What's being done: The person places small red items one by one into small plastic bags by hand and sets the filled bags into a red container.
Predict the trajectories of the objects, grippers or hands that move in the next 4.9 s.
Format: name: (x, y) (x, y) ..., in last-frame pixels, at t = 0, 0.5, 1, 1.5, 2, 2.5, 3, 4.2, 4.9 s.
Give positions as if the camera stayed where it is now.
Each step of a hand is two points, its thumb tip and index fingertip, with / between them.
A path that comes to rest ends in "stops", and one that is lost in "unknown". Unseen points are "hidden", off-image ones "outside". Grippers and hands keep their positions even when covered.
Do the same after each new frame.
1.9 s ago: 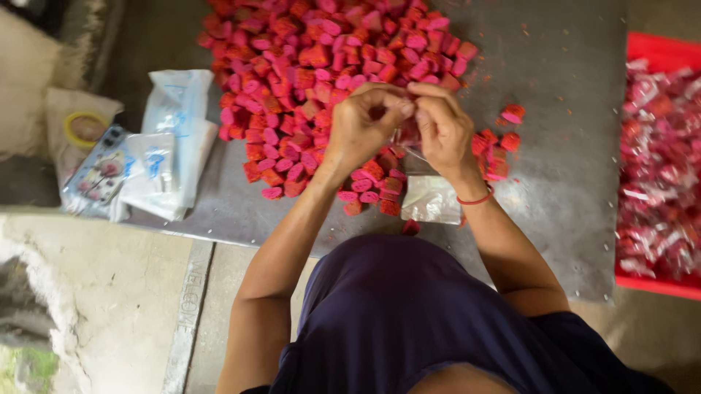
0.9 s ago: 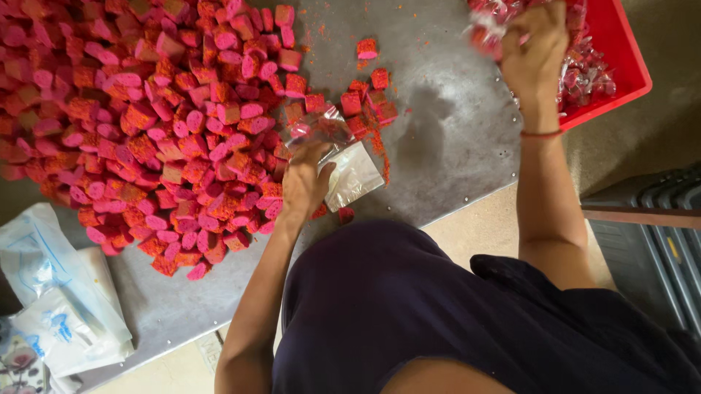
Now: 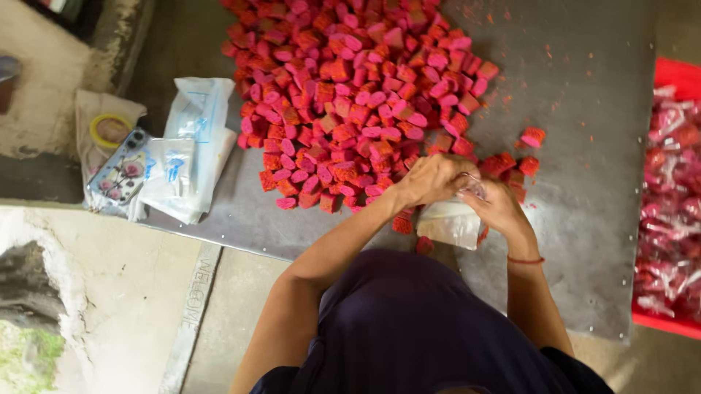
small clear plastic bag: (471, 187) (489, 118) (474, 122) (437, 199) (421, 199) (416, 176) (422, 198) (397, 167) (381, 159)
handful of red pieces: (506, 170) (506, 170) (506, 170) (506, 170) (506, 170) (506, 170) (506, 170) (501, 167) (535, 151)
left hand: (467, 185)/(468, 171) (387, 128)/(435, 122) (402, 133)/(426, 121) (438, 168)/(431, 164) (416, 175)/(415, 178) (392, 173)/(388, 173) (402, 185)/(401, 186) (393, 200)/(419, 186) (383, 176)/(380, 148)
right hand: (462, 196)/(465, 181) (528, 126)/(520, 123) (510, 125)/(503, 125) (446, 173)/(448, 162) (431, 170)/(446, 163) (462, 177)/(471, 172) (494, 184)/(505, 172) (485, 174)/(500, 147) (517, 154)/(527, 136)

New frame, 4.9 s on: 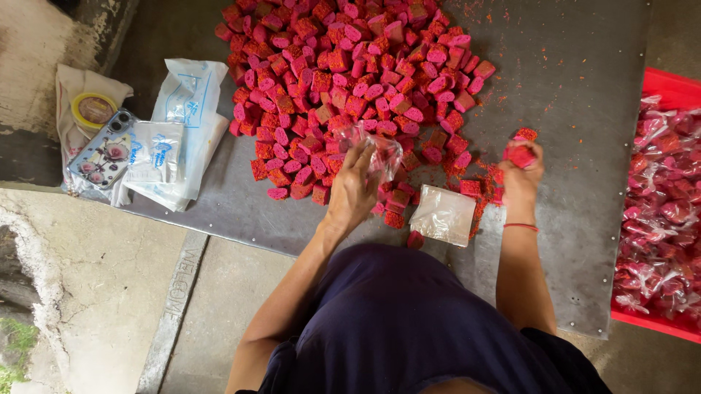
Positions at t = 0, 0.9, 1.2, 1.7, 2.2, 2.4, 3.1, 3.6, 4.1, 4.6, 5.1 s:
small clear plastic bag: (372, 153) (395, 139) (422, 130) (424, 125) (438, 84) (447, 94) (435, 70) (444, 171) (437, 169) (515, 198) hidden
small clear plastic bag: hidden hidden hidden hidden (380, 140) (371, 130) (359, 144) (350, 154) (380, 166) (405, 176) (447, 184)
handful of red pieces: (519, 156) (449, 155) (455, 148) (444, 144) (441, 123) (440, 112) (435, 63) (444, 183) (480, 193) (508, 201) hidden
left hand: (373, 171)/(372, 142) (425, 161)/(431, 121) (435, 158)/(439, 115) (434, 152)/(435, 107) (431, 91)/(436, 68) (431, 83)/(416, 64) (417, 87)/(419, 99) (432, 148)/(437, 133) (438, 155)/(440, 152) (429, 168)/(430, 153) (446, 177)/(456, 147)
right hand: (502, 159)/(512, 141) (457, 136)/(441, 124) (449, 137)/(448, 124) (453, 146)/(441, 121) (455, 111)/(462, 109) (473, 99)/(476, 102) (452, 115)/(451, 114) (449, 133)/(443, 130) (454, 154)/(453, 146) (561, 197)/(555, 194) (475, 186)/(479, 162)

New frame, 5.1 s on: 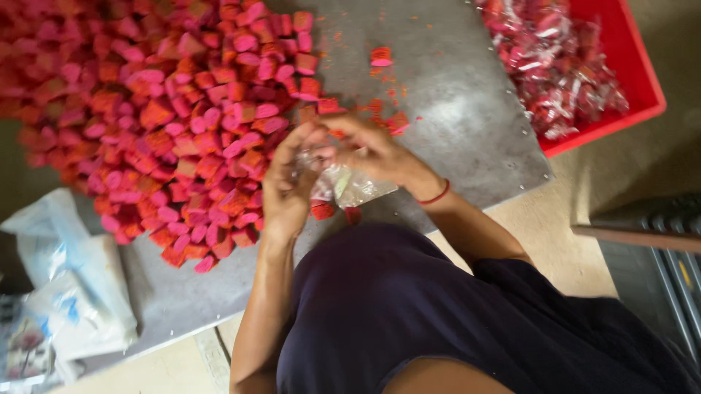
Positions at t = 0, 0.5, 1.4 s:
small clear plastic bag: (323, 166) (322, 176) (248, 202)
left hand: (316, 162)/(305, 128) (287, 163)/(289, 159) (239, 211)/(246, 196)
right hand: (348, 150)/(338, 126) (324, 160)/(324, 157) (389, 87)/(410, 51)

